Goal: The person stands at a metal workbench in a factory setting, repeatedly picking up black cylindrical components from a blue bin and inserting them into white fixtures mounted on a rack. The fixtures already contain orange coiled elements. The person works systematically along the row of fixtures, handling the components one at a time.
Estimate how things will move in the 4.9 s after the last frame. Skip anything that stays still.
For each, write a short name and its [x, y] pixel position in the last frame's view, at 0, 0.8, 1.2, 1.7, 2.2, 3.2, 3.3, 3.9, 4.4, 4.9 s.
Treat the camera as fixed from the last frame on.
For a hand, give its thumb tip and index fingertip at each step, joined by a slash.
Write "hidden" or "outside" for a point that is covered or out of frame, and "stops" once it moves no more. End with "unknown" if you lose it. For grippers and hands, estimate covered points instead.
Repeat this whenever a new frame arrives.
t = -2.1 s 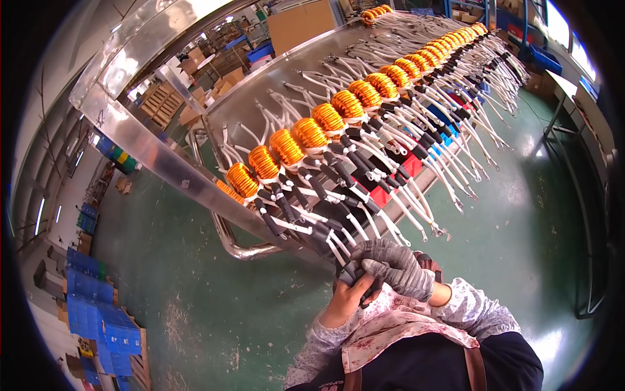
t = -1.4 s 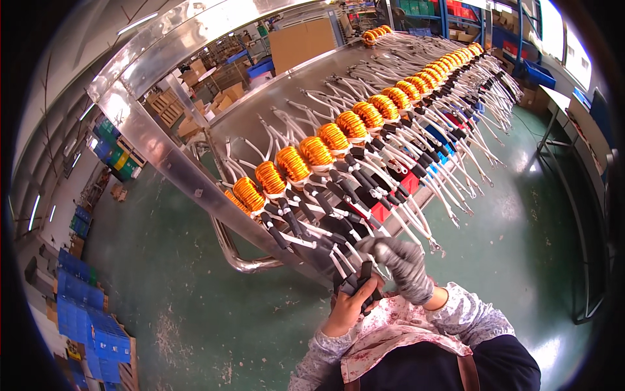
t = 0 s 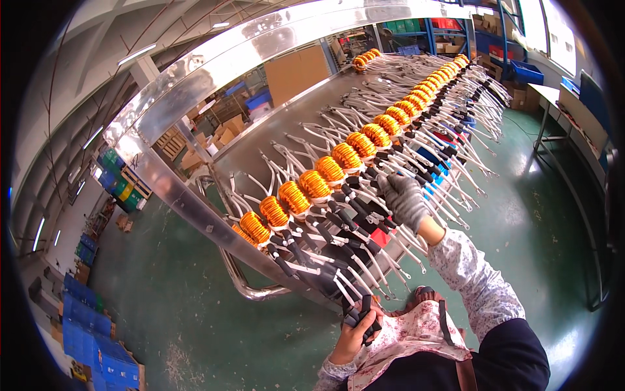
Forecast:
black sleeve: hidden [386, 263] [392, 221] [386, 213] [380, 209] [375, 188] [376, 189] hidden hidden hidden
black sleeve: hidden hidden hidden hidden hidden hidden hidden [371, 305] [407, 197] [373, 191]
left hand: [372, 313]/[380, 315] [376, 309]/[382, 313] [378, 312]/[382, 310] [368, 316]/[372, 314] [366, 317]/[370, 315] [373, 323]/[372, 320] [373, 322]/[373, 319] [388, 317]/[392, 318] [380, 322]/[380, 319] [382, 321]/[382, 318]
right hand: [379, 183]/[381, 180] [386, 277]/[386, 258] [398, 225]/[388, 226] [390, 215]/[385, 213] [385, 204]/[378, 209] [387, 187]/[378, 200] [387, 188]/[378, 200] [379, 299]/[370, 292] [406, 204]/[406, 196] [386, 186]/[385, 188]

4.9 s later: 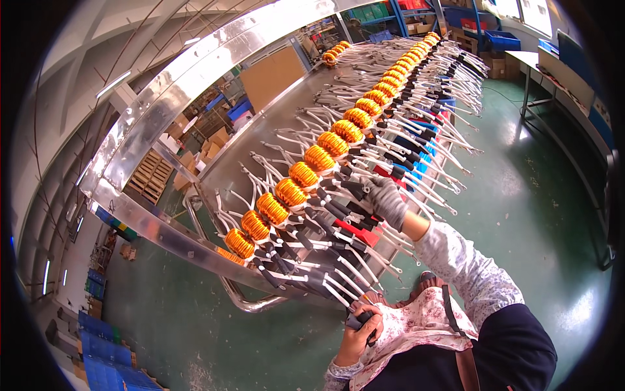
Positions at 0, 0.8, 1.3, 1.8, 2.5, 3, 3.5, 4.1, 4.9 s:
bunch of black sleeves: [361, 321] [375, 320] [359, 328] [357, 332] [361, 330] [365, 329] [363, 328] [347, 324] [352, 326]
black sleeve: [353, 188] [376, 168] [364, 173] [362, 181] [349, 190] [348, 188] [354, 185] hidden hidden
black sleeve: hidden hidden hidden hidden hidden hidden hidden [363, 270] [389, 178]
left hand: [378, 318]/[378, 315] [388, 317]/[392, 313] [372, 324]/[375, 323] [371, 327]/[374, 326] [377, 323]/[377, 324] [379, 324]/[380, 324] [372, 324]/[378, 320] [362, 318]/[359, 312] [361, 319]/[368, 317]
right hand: [364, 180]/[364, 182] [389, 167]/[389, 178] [377, 174]/[375, 180] [372, 177]/[376, 185] [366, 177]/[356, 181] [363, 175]/[354, 178] [365, 188]/[356, 191] [372, 274]/[364, 264] [389, 180]/[389, 172]

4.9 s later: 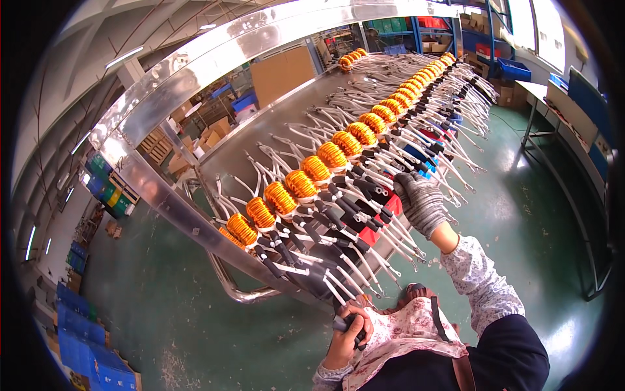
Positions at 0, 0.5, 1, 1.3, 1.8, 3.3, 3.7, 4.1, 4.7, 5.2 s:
bunch of black sleeves: [349, 326] [342, 328] [347, 329] [351, 325] [359, 318] [356, 324] [360, 324] [363, 323] [363, 322] [372, 327]
black sleeve: [399, 184] [384, 172] [385, 172] [383, 172] hidden hidden hidden hidden hidden hidden
black sleeve: hidden hidden hidden hidden [359, 308] [395, 163] [392, 162] [379, 177] hidden hidden
black sleeve: hidden hidden hidden hidden hidden hidden hidden hidden [378, 245] [389, 219]
left hand: [359, 319]/[365, 318] [354, 320]/[360, 320] [358, 322]/[363, 323] [364, 322]/[368, 312] [374, 312]/[380, 311] [370, 318]/[377, 315] unknown
right hand: [399, 185]/[399, 179] [385, 171]/[383, 169] [388, 175]/[387, 166] [387, 175]/[386, 167] [375, 307]/[364, 293] [396, 164]/[398, 157] [395, 165]/[396, 159] [396, 192]/[389, 185] [388, 263]/[378, 248] [409, 206]/[395, 213]

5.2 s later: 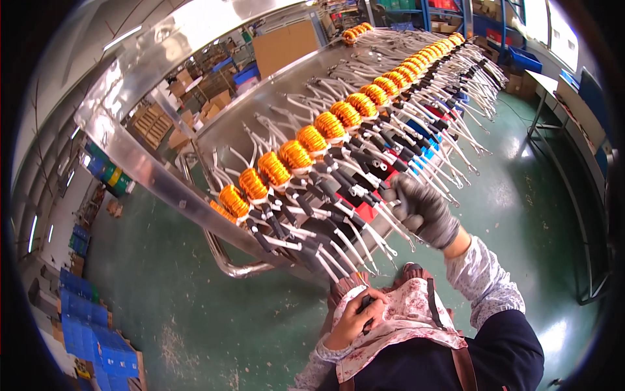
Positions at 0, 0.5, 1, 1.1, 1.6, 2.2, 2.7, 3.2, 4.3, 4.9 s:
bunch of black sleeves: [366, 307] [370, 330] [372, 327] [373, 324] [372, 322] [370, 321] [377, 320] [373, 318] [360, 295] [328, 386]
black sleeve: [389, 194] [405, 146] [396, 146] [391, 139] [388, 139] [402, 144] [415, 133] [406, 131] hidden hidden
black sleeve: hidden hidden hidden hidden hidden hidden hidden hidden [394, 228] [420, 136]
left hand: [380, 301]/[386, 302] [382, 337]/[383, 325] [382, 332]/[385, 323] [383, 329]/[386, 321] unknown
right hand: [411, 182]/[396, 189] [410, 142]/[405, 142] [399, 145]/[401, 151] [399, 140]/[399, 146] [398, 135]/[404, 137] [410, 141]/[402, 151] [414, 139]/[413, 131] [408, 136]/[410, 126] [412, 225]/[396, 223] [415, 130]/[413, 136]

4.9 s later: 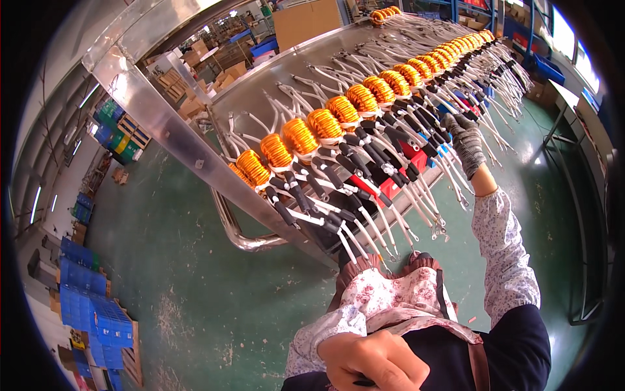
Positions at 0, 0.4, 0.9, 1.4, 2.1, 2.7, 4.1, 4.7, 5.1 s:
bunch of black sleeves: [363, 381] [369, 379] [376, 375] [366, 331] [359, 301] [359, 298] hidden hidden hidden
black sleeve: [448, 123] [446, 108] [455, 120] [455, 113] [446, 110] [445, 110] hidden hidden hidden
left hand: outside outside outside outside [375, 299]/[381, 288] [369, 293]/[374, 286] [352, 287]/[338, 278] [347, 295]/[344, 294] [343, 294]/[342, 294]
right hand: [444, 117]/[441, 122] [451, 98]/[444, 107] [458, 107]/[452, 117] [453, 103]/[447, 112] [448, 103]/[445, 110] [447, 102]/[448, 112] [420, 296]/[422, 281] [433, 312]/[428, 309] [408, 277]/[410, 270]

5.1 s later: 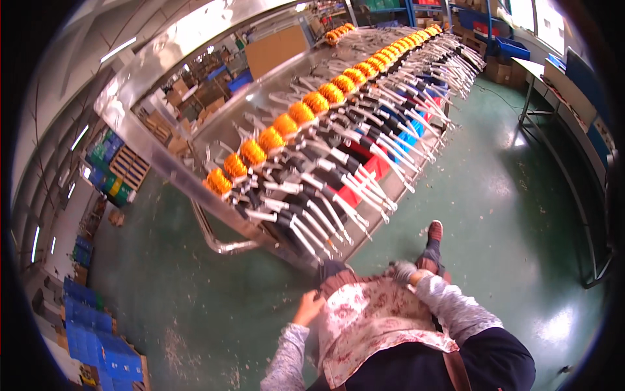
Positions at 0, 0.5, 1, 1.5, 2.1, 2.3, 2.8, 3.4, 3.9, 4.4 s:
bunch of black sleeves: hidden hidden hidden hidden [428, 147] [425, 149] [418, 153] [415, 171] [418, 179] [432, 235]
black sleeve: hidden hidden hidden hidden hidden hidden hidden hidden [409, 133] [383, 117]
left hand: [324, 299]/[323, 299] [342, 303]/[338, 304] [383, 278]/[377, 279] [379, 261]/[373, 257] [435, 149]/[430, 125] [417, 151]/[417, 128] [424, 156]/[420, 141] [422, 163]/[421, 161] [426, 172]/[427, 177] [444, 229]/[441, 228]
right hand: [389, 276]/[391, 269] [378, 295]/[379, 293] [414, 252]/[415, 252] [433, 172]/[432, 172] [418, 88]/[418, 76] [414, 117]/[419, 88] [424, 113]/[428, 89] [430, 138]/[424, 132] [415, 129]/[405, 137] [391, 112]/[381, 122]

